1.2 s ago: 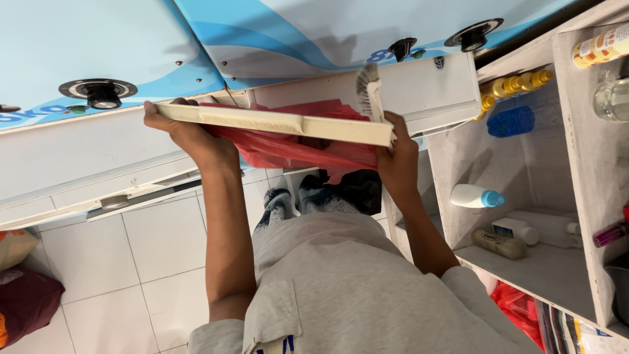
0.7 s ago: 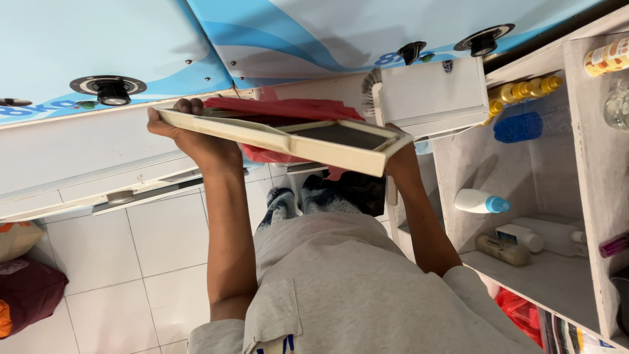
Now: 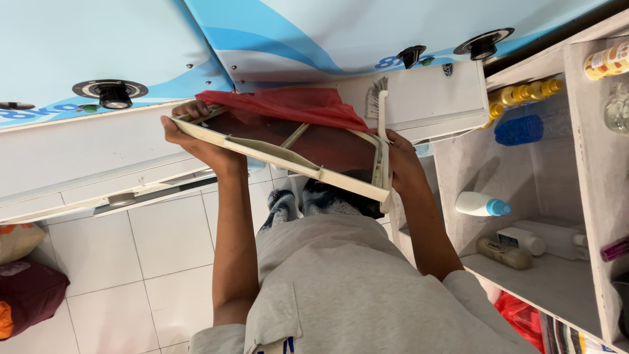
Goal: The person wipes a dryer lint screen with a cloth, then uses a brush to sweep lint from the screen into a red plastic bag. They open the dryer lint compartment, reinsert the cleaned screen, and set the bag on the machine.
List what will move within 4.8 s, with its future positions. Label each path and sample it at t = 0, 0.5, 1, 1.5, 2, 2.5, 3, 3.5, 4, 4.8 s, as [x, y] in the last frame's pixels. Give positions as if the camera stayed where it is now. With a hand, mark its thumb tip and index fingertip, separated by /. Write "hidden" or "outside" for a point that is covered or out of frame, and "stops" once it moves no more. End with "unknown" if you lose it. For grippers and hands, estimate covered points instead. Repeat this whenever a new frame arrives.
white cleaning brush: [381, 123] [391, 127] [377, 128] [382, 120] [375, 125] [358, 156] [366, 132] [354, 150] [369, 127] [400, 137]
left hand: [159, 123]/[191, 122] [186, 114]/[208, 111] [254, 121]/[244, 120] [271, 143]/[237, 128] [273, 145]/[223, 138] [248, 142]/[224, 143] [259, 150]/[236, 150] [256, 142]/[233, 142] [265, 142]/[240, 141] [253, 137]/[234, 137]
right hand: [376, 141]/[369, 131] [395, 131]/[380, 131] [362, 141]/[362, 142] [367, 133]/[375, 139] [368, 148]/[381, 149] [361, 160]/[354, 154] [347, 133]/[359, 131] [354, 155]/[345, 149] [352, 122]/[354, 122] [384, 135]/[382, 133]

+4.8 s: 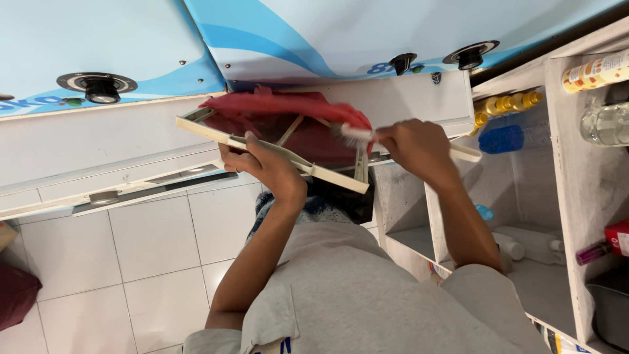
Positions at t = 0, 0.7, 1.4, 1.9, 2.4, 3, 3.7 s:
cream-framed lint screen: [279, 145] [278, 138] [287, 138] [291, 135] [287, 139] [286, 135] [293, 118]
white cleaning brush: [393, 141] [355, 119] [361, 115] [346, 99] [348, 110] [377, 98] [339, 167]
left hand: [248, 135]/[227, 135] [250, 128]/[230, 129] [260, 127]/[240, 132] [275, 128]/[250, 131] [265, 130]/[240, 132] [263, 126]/[232, 126] [301, 104]/[259, 104]
right hand: [377, 138]/[376, 136] [339, 116]/[351, 123] [347, 123]/[352, 122] [343, 106]/[344, 102] [337, 113]/[344, 112] [383, 110]/[384, 99] [341, 166]/[343, 139]

